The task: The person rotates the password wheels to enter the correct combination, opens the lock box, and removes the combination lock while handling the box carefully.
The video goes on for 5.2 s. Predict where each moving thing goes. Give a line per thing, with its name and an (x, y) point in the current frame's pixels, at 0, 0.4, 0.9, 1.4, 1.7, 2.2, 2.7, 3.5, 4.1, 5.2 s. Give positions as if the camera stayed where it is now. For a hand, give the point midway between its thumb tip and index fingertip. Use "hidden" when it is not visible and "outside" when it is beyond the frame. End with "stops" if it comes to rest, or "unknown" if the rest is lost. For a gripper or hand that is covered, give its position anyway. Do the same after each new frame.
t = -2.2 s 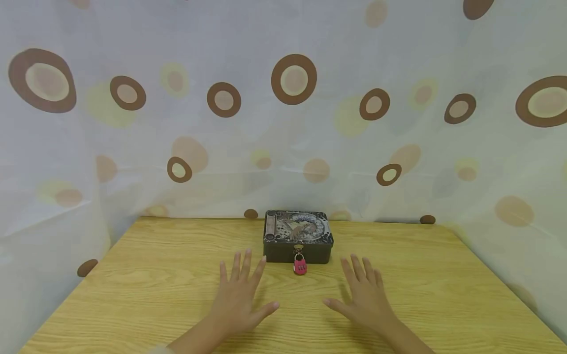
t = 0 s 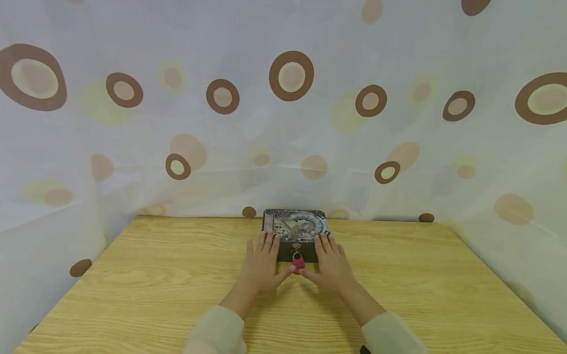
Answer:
dark metal box with illustrated lid: (296, 234) (297, 234) (297, 235) (297, 236) (296, 238) (297, 240) (296, 242) (296, 247) (297, 252) (298, 260)
pink combination padlock: (298, 264) (298, 264) (298, 267) (299, 270) (299, 272) (299, 274) (299, 278) (300, 284) (301, 291) (302, 302)

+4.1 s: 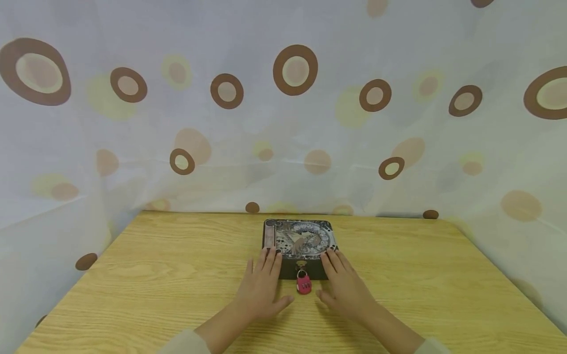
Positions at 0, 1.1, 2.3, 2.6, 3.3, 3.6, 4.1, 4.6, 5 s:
pink combination padlock: (304, 285) (304, 295) stops
left hand: (294, 270) (293, 282) (295, 288) (299, 292) (301, 299) (302, 298) (303, 290) stops
right hand: (325, 268) (326, 279) (327, 280) (327, 281) (319, 293) (318, 293) (319, 291) (316, 294) (315, 295)

